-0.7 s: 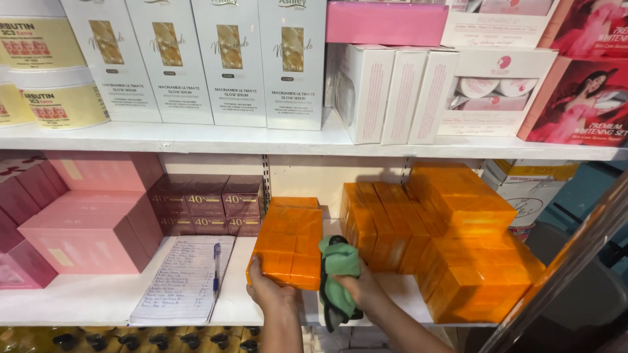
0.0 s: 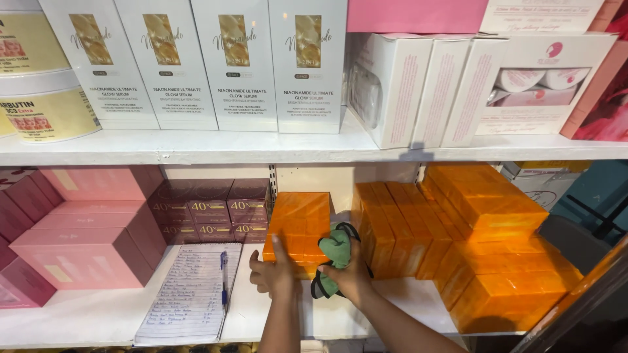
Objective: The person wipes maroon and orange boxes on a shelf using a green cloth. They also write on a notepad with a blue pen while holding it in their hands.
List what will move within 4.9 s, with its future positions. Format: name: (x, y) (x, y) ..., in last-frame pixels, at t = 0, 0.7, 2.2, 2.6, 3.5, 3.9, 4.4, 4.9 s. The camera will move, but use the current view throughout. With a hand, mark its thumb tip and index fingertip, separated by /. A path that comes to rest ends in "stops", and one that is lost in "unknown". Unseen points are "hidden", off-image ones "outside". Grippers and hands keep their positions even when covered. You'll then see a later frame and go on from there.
green cloth with black trim: (335, 257) (336, 254) (463, 242) (455, 245) (453, 247) (453, 244) (391, 284) (441, 273)
flat orange wrapped box pack: (371, 227) (371, 227) (370, 217) (361, 218) (347, 265) (352, 270) (373, 253) (425, 302)
left hand: (276, 237)/(253, 255) (285, 241)/(272, 241) (409, 232)/(364, 211) (396, 246)/(367, 218) (354, 272)/(335, 246) (354, 278)/(331, 248) (386, 296)/(359, 238) (439, 335)/(420, 278)
right hand: (321, 267)/(341, 237) (323, 260)/(339, 233) (463, 255)/(478, 219) (451, 252)/(461, 225) (448, 255)/(456, 223) (449, 250)/(459, 222) (386, 290)/(391, 246) (431, 298)/(440, 249)

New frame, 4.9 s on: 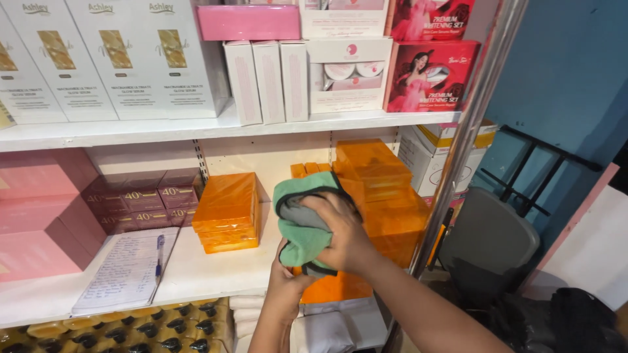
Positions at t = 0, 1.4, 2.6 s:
green cloth with black trim: (307, 221) (453, 227) (432, 280)
flat orange wrapped box pack: (325, 257) (387, 240) (374, 236)
left hand: (319, 274)/(308, 232) (356, 260)/(387, 249) (370, 258)/(381, 239)
right hand: (303, 241)/(304, 201) (449, 230)/(434, 209) (405, 307)/(449, 259)

